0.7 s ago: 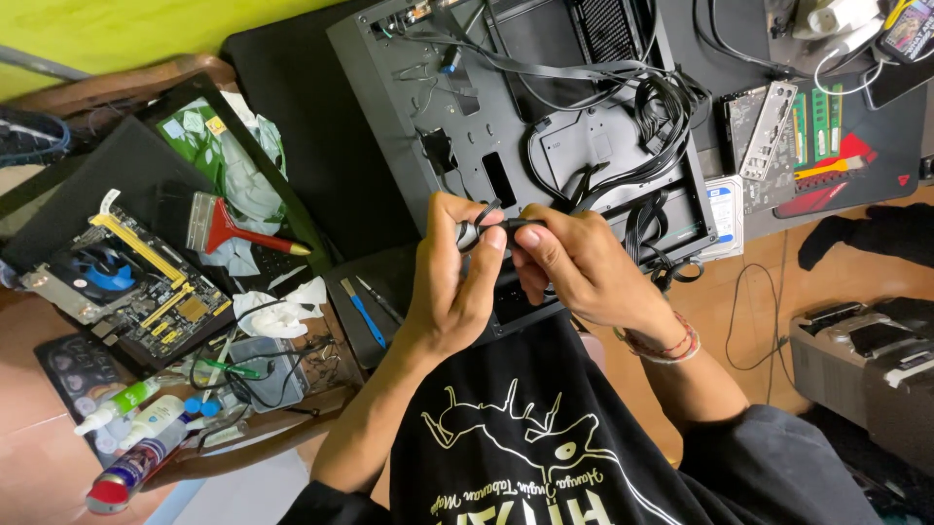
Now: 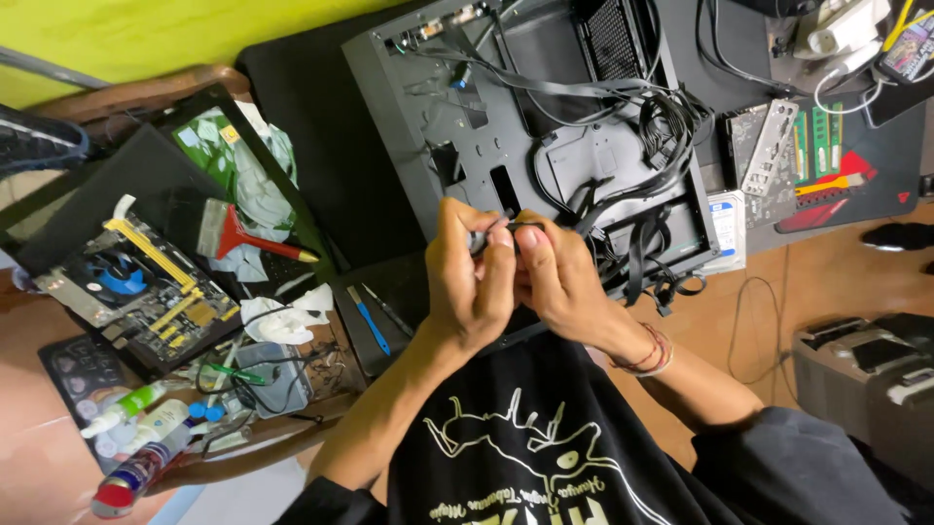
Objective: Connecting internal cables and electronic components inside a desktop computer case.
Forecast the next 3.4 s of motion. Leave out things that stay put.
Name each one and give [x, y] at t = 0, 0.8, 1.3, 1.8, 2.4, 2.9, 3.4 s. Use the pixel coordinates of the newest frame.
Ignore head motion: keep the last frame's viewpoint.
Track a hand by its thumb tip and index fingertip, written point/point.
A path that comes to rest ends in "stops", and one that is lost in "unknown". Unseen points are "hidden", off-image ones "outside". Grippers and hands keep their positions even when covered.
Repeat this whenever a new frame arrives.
black Molex connector with thin wires: [482, 239] [486, 202] [514, 234] [543, 260] [606, 227] [619, 227] [619, 230]
black power supply cable plug: [518, 230] [516, 226] [554, 246] [573, 289] [642, 242] [658, 238] [674, 234]
left hand: [488, 230]/[494, 227] [487, 210]/[487, 181] [507, 244]/[505, 210] [528, 254]/[533, 228] [585, 220]/[598, 191] [589, 221]/[601, 197] [596, 221]/[611, 190]
right hand: [521, 224]/[509, 262] [522, 232]/[523, 271] [556, 249]/[553, 281] [575, 276]/[565, 316] [661, 234]/[633, 282] [681, 225]/[667, 274] [694, 218]/[685, 271]

